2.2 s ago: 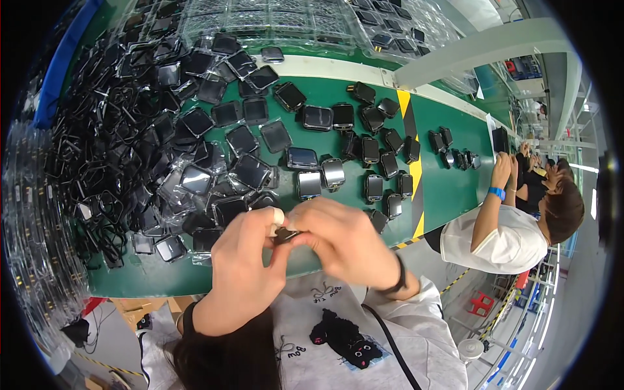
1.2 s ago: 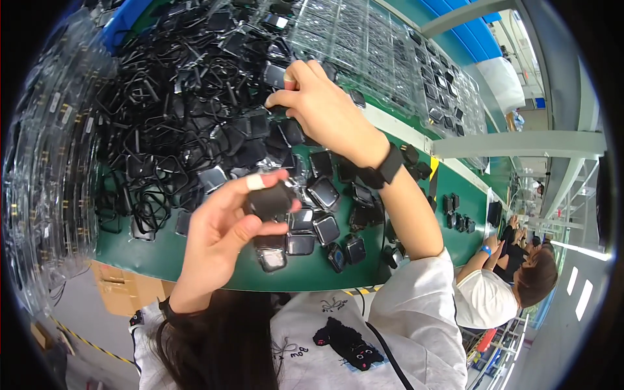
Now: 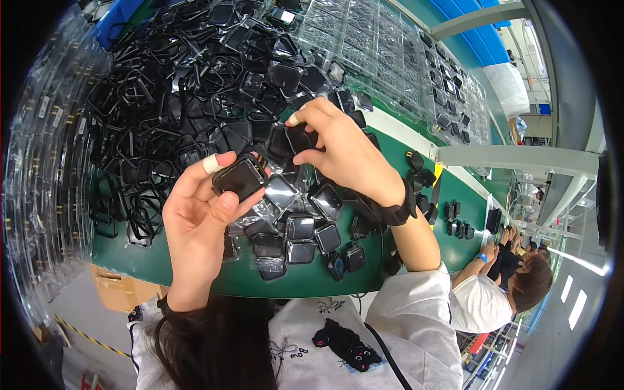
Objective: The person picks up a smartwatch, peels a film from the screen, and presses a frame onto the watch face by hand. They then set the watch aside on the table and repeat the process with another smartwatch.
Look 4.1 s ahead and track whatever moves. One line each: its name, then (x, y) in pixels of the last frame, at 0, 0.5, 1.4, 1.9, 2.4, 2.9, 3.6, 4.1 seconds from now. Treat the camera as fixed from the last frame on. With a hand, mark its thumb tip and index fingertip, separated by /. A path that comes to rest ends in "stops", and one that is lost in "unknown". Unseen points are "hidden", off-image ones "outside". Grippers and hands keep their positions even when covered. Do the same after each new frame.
black smartwatch with blue display: (241, 177) (272, 175) (312, 206) (314, 209) (319, 216) (320, 222) (324, 242) (335, 218)
watch screen cover with film: (300, 139) (299, 223) (324, 215) (319, 212) (323, 220) (324, 227) (330, 247) (340, 222)
thin black watch frame: (241, 177) (274, 175) (316, 208) (318, 211) (324, 218) hidden hidden hidden
left hand: (232, 188)/(227, 149) (275, 199)/(255, 142) (311, 234)/(305, 173) (318, 239)/(311, 181) (318, 242)/(307, 193) (320, 238)/(312, 211) (306, 237)/(322, 219) (328, 230)/(320, 188)
right hand: (303, 152)/(290, 120) (316, 230)/(310, 191) (332, 226)/(341, 197) (322, 216)/(338, 182) (331, 218)/(332, 196) (329, 225)/(338, 215) (326, 249)/(347, 233) (339, 231)/(354, 215)

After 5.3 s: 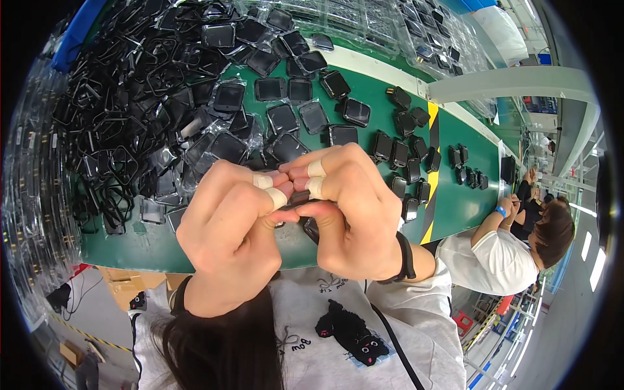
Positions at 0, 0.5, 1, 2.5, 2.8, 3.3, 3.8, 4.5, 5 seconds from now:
black smartwatch with blue display: (295, 199) (322, 185) (324, 223) (337, 239) (336, 249) (336, 253) (239, 281) (414, 204) (429, 202)
watch screen cover with film: (295, 201) (322, 189) (323, 228) (338, 242) (336, 252) (289, 268) (239, 281) (414, 204) (429, 202)
left hand: (273, 201)/(277, 191) (302, 211)/(278, 191) (304, 230)/(283, 202) (298, 237)/(304, 219) (314, 248)/(313, 224) (320, 265)/(311, 239) (225, 336)/(202, 313) (360, 212)/(367, 193) (353, 192)/(367, 175)
right hand: (304, 197)/(303, 185) (319, 213)/(330, 161) (324, 237)/(328, 200) (319, 259)/(348, 250) (315, 259)/(349, 268) (296, 279)/(320, 241) (328, 369)/(315, 361) (457, 260)/(448, 221) (475, 307)/(463, 282)

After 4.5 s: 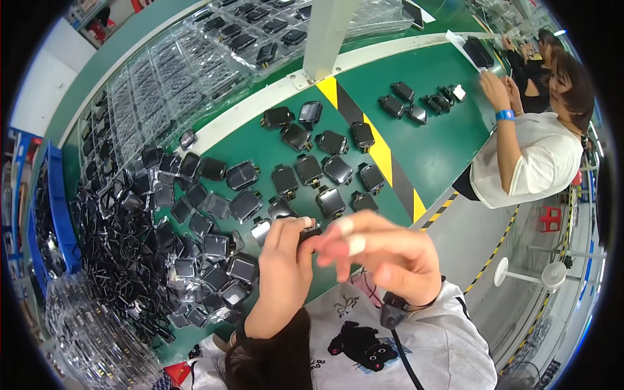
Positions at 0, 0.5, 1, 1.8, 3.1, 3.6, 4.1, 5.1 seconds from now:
black smartwatch with blue display: (309, 235) (318, 226) (322, 230) hidden hidden hidden hidden hidden
black smartwatch with rainbow display: (285, 180) (285, 180) (288, 177) (183, 241) (134, 279) (156, 279) (139, 267) (165, 272)
watch screen cover with film: (309, 235) (318, 226) (322, 230) hidden hidden hidden hidden hidden
watch screen cover with film: hidden hidden hidden hidden hidden hidden (137, 201) (167, 299)
thin black watch frame: hidden hidden hidden hidden (135, 211) (154, 277) (139, 267) (164, 273)
left hand: (313, 242)/(307, 224) (295, 230)/(292, 212) (286, 188)/(284, 165) (199, 256)/(171, 239) (144, 282)/(122, 264) (169, 292)/(148, 262) (138, 280)/(129, 256) (177, 293)/(146, 254)
right hand: (380, 277)/(340, 240) (433, 326)/(355, 325) (438, 255)/(336, 270) (315, 199)/(325, 263) (154, 233)/(144, 227) (164, 288)/(137, 274) (142, 190)/(127, 188) (180, 291)/(165, 291)

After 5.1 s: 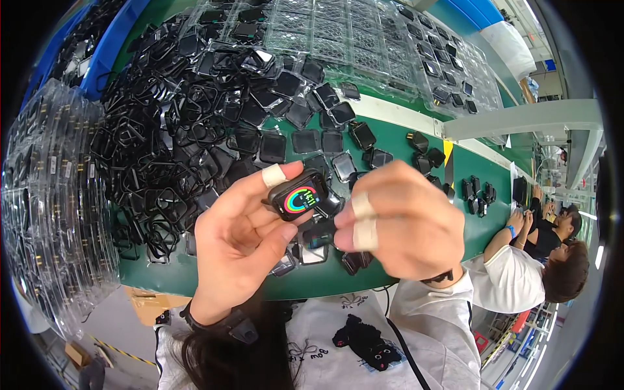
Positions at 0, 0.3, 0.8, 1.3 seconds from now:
black smartwatch with rainbow display: (298, 197) (309, 207) (304, 202) (314, 209)
watch screen cover with film: (318, 234) (313, 209) (305, 204) (329, 239)
thin black watch frame: (298, 197) (309, 207) (304, 202) (314, 209)
left hand: (290, 228)/(288, 160) (300, 235)/(300, 166) (287, 218)/(290, 166) (294, 247)/(305, 213)
right hand: (346, 233)/(353, 228) (326, 212)/(327, 185) (327, 226)/(328, 205) (349, 249)/(361, 256)

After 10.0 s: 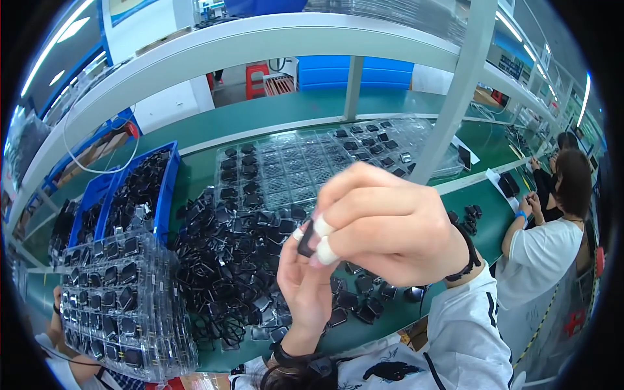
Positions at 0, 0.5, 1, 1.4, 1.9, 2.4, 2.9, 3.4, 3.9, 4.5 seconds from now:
black smartwatch with rainbow display: (311, 243) (282, 258) (286, 257) (293, 253) (308, 257) (313, 258) (339, 266) (344, 272) (351, 287) (368, 282)
watch screen cover with film: hidden hidden hidden (322, 214) (338, 277) (351, 286) (346, 271) (345, 273) (352, 288) (368, 284)
thin black watch frame: (311, 243) (282, 258) (286, 257) (293, 253) (308, 257) (313, 258) (339, 266) hidden hidden hidden
left hand: (323, 258)/(308, 223) (281, 273)/(265, 246) (291, 268)/(275, 248) (299, 266)/(281, 248) (315, 281)/(284, 248) (322, 280)/(293, 249) (338, 288)/(328, 251) (347, 286)/(334, 264) (344, 291)/(339, 283) (361, 285)/(350, 265)
right hand: (330, 257)/(327, 247) (237, 38)/(230, 33) (338, 221)/(333, 213) (330, 217)/(325, 209) (359, 270)/(353, 265) (361, 283)/(358, 277) (354, 270)/(352, 251) (350, 276)/(350, 260) (352, 293)/(353, 275) (369, 287)/(371, 273)

